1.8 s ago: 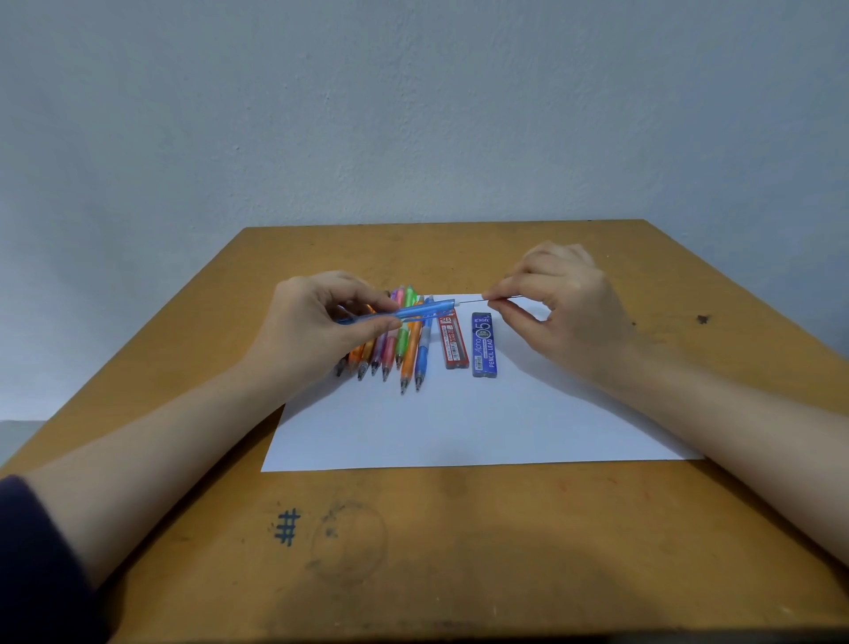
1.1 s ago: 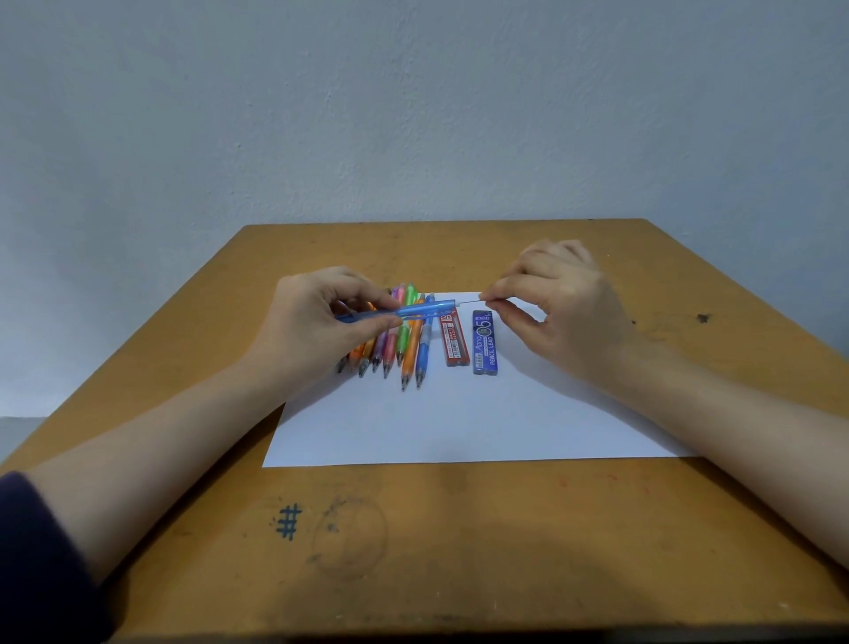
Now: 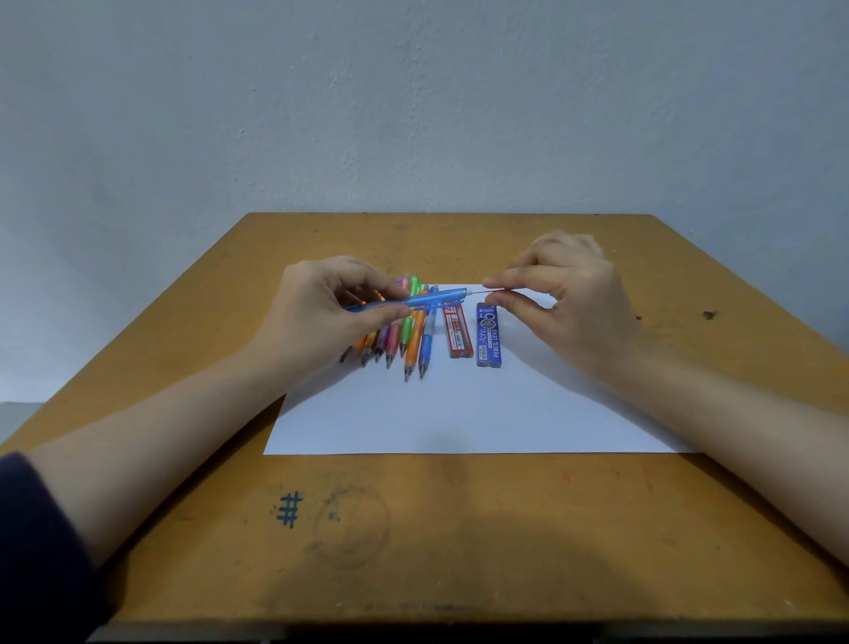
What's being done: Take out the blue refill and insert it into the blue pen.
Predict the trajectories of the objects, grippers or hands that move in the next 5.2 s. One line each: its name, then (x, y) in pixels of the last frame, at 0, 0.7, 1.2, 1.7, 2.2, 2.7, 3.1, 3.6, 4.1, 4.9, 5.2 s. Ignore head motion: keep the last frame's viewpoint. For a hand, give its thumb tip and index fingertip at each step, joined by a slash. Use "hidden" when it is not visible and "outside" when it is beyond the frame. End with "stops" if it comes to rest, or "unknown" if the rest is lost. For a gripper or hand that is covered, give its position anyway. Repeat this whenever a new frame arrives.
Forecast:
blue mechanical pencil: (405, 303) (395, 292) (405, 295) (404, 295) (403, 296) (407, 296) (411, 301) (411, 304) (415, 307) (418, 307) (424, 308)
small pencil eraser plug: hidden (509, 299) (509, 299) (509, 299) (511, 300) (493, 284) (483, 285) (482, 291) (483, 299) (485, 296) (490, 299)
left hand: (406, 305)/(406, 287) (395, 296)/(395, 279) (405, 303)/(404, 283) (402, 302)/(402, 283) (403, 301)/(403, 282) (408, 302)/(410, 281) (412, 306)/(414, 286) (411, 310)/(415, 286) (412, 312)/(416, 294) (418, 310)/(421, 291) (420, 314)/(423, 295)
right hand: (491, 286)/(489, 275) (504, 301)/(508, 240) (483, 326)/(464, 259) (522, 284)/(508, 257) (509, 291)/(508, 295) (499, 277)/(492, 282) (494, 280)/(484, 283) (492, 282)/(486, 288) (487, 284)/(488, 295) (495, 295)/(488, 291) (514, 284)/(500, 272)

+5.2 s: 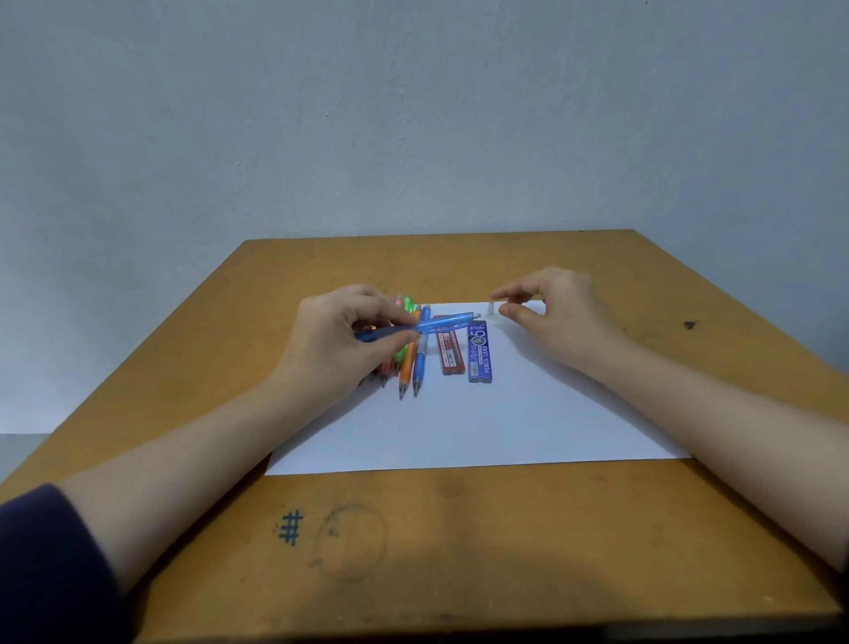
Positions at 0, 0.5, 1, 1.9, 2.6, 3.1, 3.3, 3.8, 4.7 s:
blue mechanical pencil: (417, 327) (417, 329) (408, 321) (414, 320) (441, 305) (457, 284) (460, 289) (442, 291) (465, 279)
clear pencil cap: (491, 308) (489, 307) (483, 303) (474, 304) (477, 250) (472, 208) (478, 214) (466, 214) (485, 205)
left hand: (413, 333)/(415, 314) (413, 334)/(416, 317) (406, 326)/(406, 309) (411, 326)/(411, 307) (428, 335)/(433, 319) (387, 273)/(471, 351) (382, 270)/(474, 358) (427, 331)/(458, 353) (393, 276)/(477, 373)
right hand: (502, 301)/(488, 290) (494, 302)/(484, 298) (486, 298)/(479, 289) (476, 305)/(469, 291) (460, 224)/(446, 238) (455, 202)/(450, 202) (460, 207)/(461, 210) (455, 196)/(458, 220) (474, 200)/(486, 233)

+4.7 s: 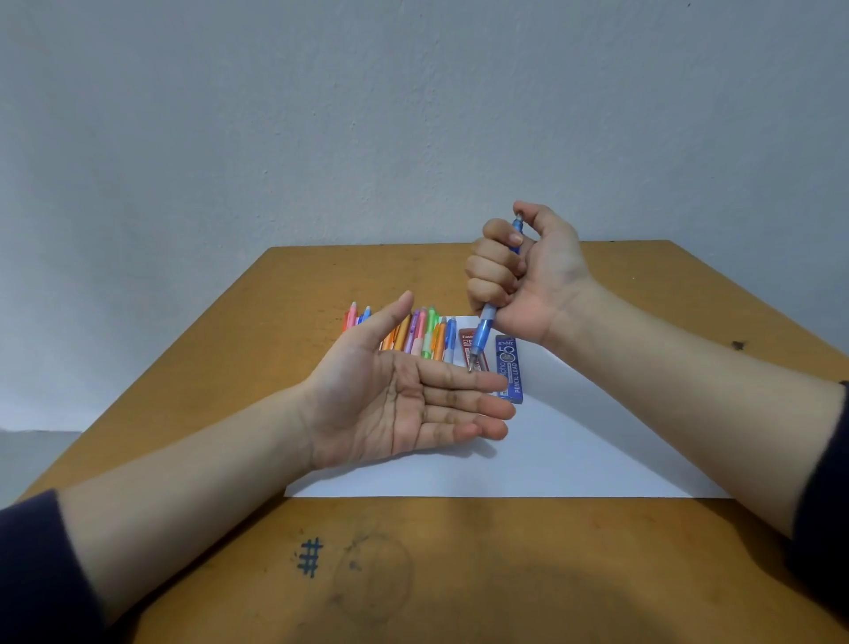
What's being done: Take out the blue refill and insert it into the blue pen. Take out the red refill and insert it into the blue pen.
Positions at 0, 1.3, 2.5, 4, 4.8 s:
blue mechanical pencil: (495, 293) (494, 301) (458, 308) (627, 345) (627, 345)
clear pencil cap: (519, 216) (520, 232) (479, 222) hidden hidden
left hand: (421, 290)/(509, 395) (414, 286)/(508, 392) (458, 349)/(486, 368) (453, 374)/(450, 323) (453, 374)/(450, 323)
right hand: (506, 210)/(520, 246) (506, 226)/(520, 255) (474, 205)/(466, 239) (585, 333)/(587, 312) (585, 319)/(607, 306)

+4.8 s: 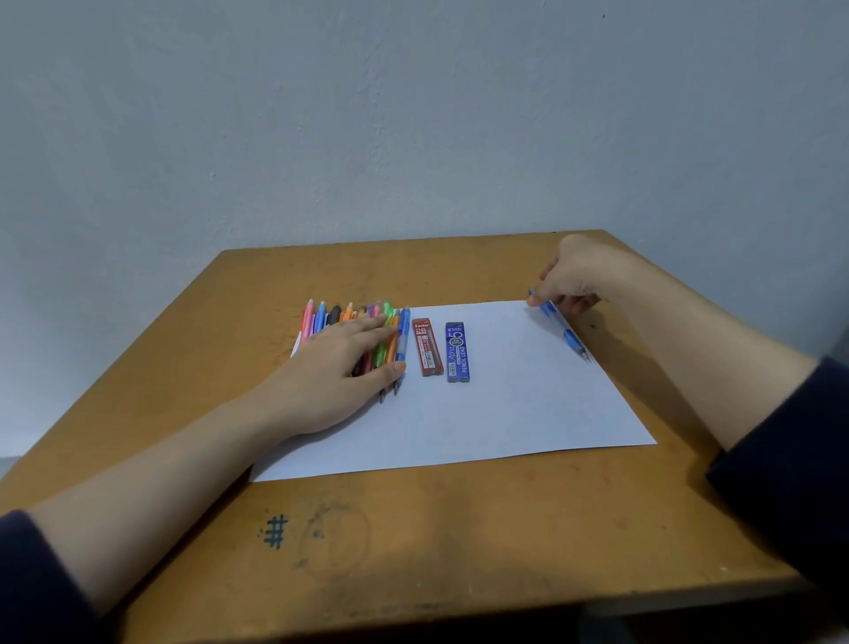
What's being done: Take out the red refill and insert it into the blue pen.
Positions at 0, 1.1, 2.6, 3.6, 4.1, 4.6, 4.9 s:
blue mechanical pencil: (402, 345) (402, 345) (401, 395) (365, 297) (352, 291) stops
clear pencil cap: (406, 311) (406, 311) hidden (433, 279) (447, 263) (476, 304) (477, 315)
left hand: (405, 359)/(402, 313) (389, 349)/(384, 302) (387, 350)/(382, 306) (362, 306)/(364, 279) (345, 298)/(349, 275) stops
right hand: (525, 303)/(546, 291) (391, 353)/(395, 285) (412, 375)/(403, 374) (429, 286)/(423, 270) (461, 267)/(449, 257) (494, 285)/(467, 294) (498, 297)/(470, 307)

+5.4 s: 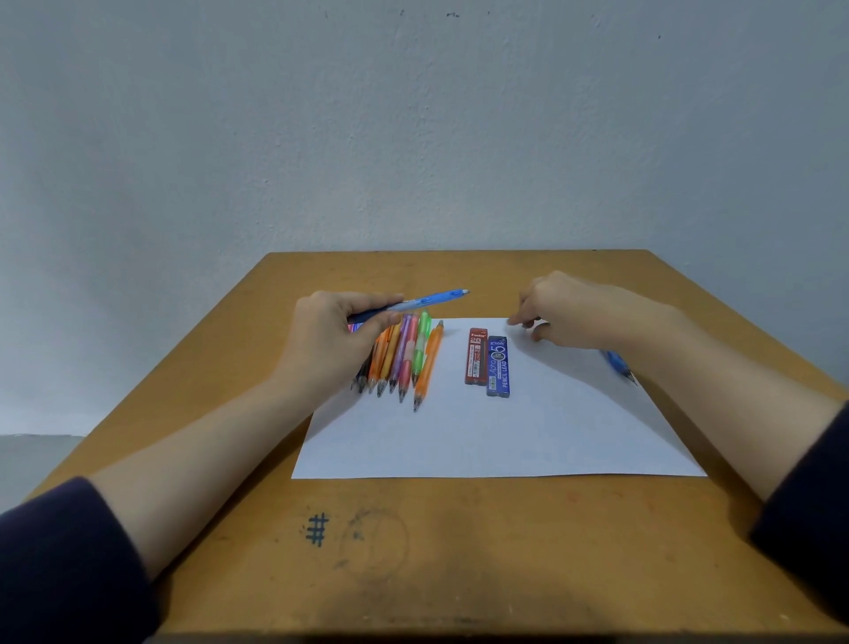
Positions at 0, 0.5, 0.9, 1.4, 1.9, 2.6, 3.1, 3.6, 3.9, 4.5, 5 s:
blue mechanical pencil: (405, 305) (408, 309) (411, 310) (404, 304) (408, 306) (407, 297) (431, 299) (446, 293) (471, 289) (554, 338) (553, 364)
small pencil eraser plug: (466, 291) (479, 297) (482, 300) (505, 286) (510, 339) stops
left hand: (395, 310)/(399, 287) (402, 315)/(412, 288) (404, 316)/(412, 290) (396, 308)/(402, 284) (398, 311)/(404, 287) (397, 305)/(403, 275) (425, 322)/(430, 298) (443, 324)/(446, 296) (462, 339)/(458, 299) (451, 372)/(443, 320) (452, 371)/(443, 323)
right hand: (529, 326)/(504, 317) (489, 292)/(484, 282) (486, 301)/(482, 294) (511, 287)/(508, 284) (522, 345)/(513, 342) (490, 290)/(479, 279) (463, 273)/(461, 262) (451, 280)/(468, 238) (468, 268)/(479, 225) (537, 310)/(530, 294) (535, 339)/(526, 323)

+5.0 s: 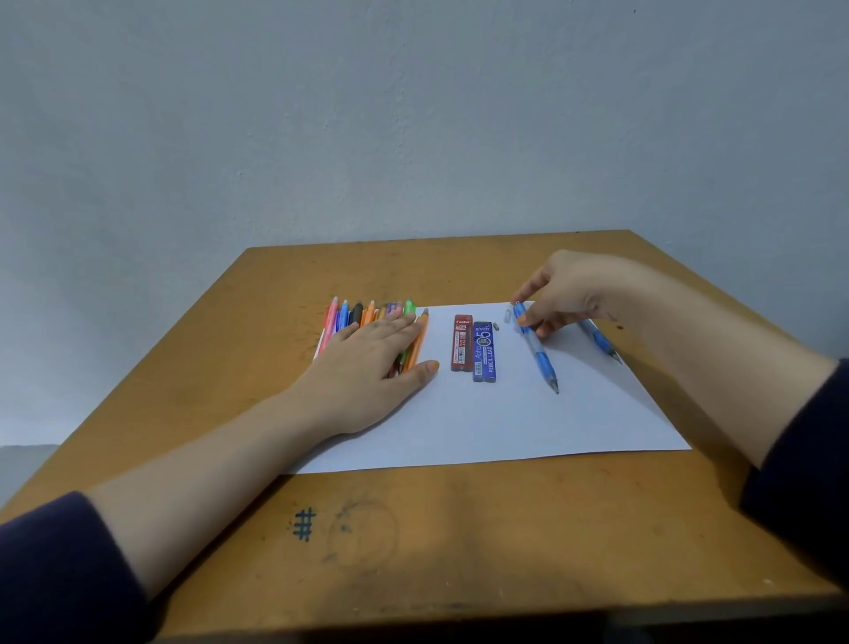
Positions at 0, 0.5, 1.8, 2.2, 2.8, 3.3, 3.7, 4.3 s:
red lead refill case: (462, 343) (462, 343) (459, 329) (430, 312) (407, 283) (406, 288) (411, 287) (441, 273)
left hand: (437, 359)/(427, 310) (437, 360)/(427, 310) (436, 357)/(428, 309) (441, 337)/(425, 288) (399, 305)/(399, 272) (399, 310)/(398, 277) (397, 310)/(397, 276) (419, 312)/(428, 287)
right hand: (520, 323)/(511, 307) (515, 297)/(511, 282) (438, 329)/(434, 273) (448, 274)/(440, 261) (444, 285)/(436, 236) (455, 273)/(435, 249) (460, 255)/(440, 235) (440, 257)/(443, 240)

